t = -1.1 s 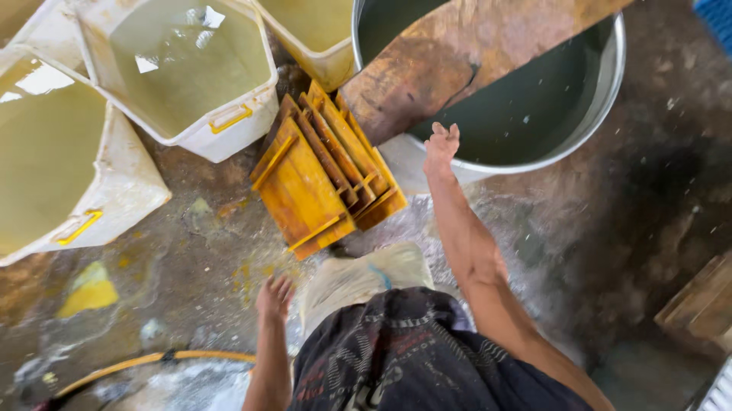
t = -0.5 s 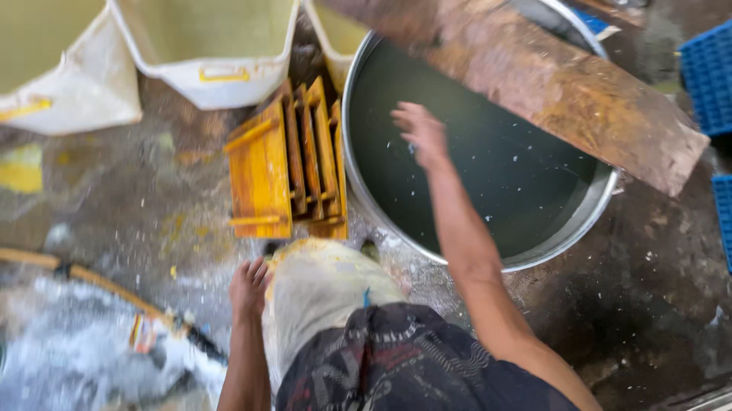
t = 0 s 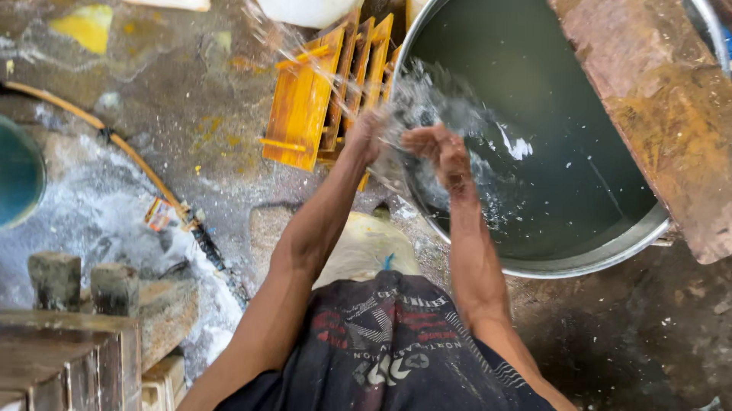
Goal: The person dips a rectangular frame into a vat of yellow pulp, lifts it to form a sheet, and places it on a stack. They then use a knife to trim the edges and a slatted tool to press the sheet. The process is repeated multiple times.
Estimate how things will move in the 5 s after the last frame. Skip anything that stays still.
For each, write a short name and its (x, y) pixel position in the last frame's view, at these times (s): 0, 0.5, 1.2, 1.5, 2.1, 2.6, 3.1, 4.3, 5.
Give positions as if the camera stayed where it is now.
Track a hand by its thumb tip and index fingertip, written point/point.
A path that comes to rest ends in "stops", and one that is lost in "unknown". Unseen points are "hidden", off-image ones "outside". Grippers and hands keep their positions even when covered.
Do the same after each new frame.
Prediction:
left hand: (367, 96)/(381, 100) (342, 126)/(350, 133) (353, 116)/(367, 113) (342, 156)/(351, 154) (413, 78)/(424, 87) (439, 128)/(453, 138) (416, 59)/(418, 42) (444, 122)/(439, 130) (389, 144)/(390, 133)
right hand: (454, 124)/(424, 134) (458, 146)/(438, 154) (413, 139)/(395, 139) (523, 160)/(510, 155) (458, 118)/(449, 104) (468, 149)/(458, 144) (417, 42)/(416, 27) (489, 150)/(478, 149) (428, 144)/(425, 134)

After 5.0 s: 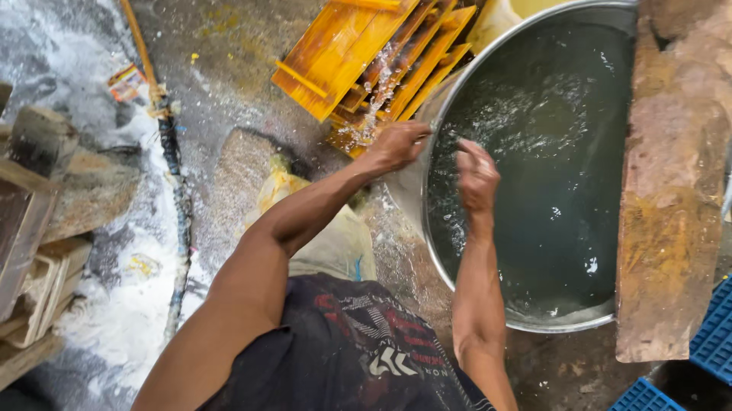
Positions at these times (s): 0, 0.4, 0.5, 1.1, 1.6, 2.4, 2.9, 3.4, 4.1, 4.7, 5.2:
dark brown wooden press boards with two battens: hidden hidden hidden hidden hidden outside outside outside outside (100, 189) (257, 200)
left hand: (429, 140)/(433, 130) (479, 163)/(478, 162) (481, 149)/(490, 152) (482, 165)/(474, 145) (462, 56)/(451, 70) (97, 287)/(109, 288) outside outside outside outside (139, 166)/(156, 172)
right hand: (466, 159)/(467, 149) (494, 185)/(499, 183) (507, 160)/(488, 164) (536, 239)/(524, 228) (470, 56)/(458, 64) (226, 70)/(236, 61) outside outside outside (199, 191)/(203, 194) (324, 214)/(319, 225)

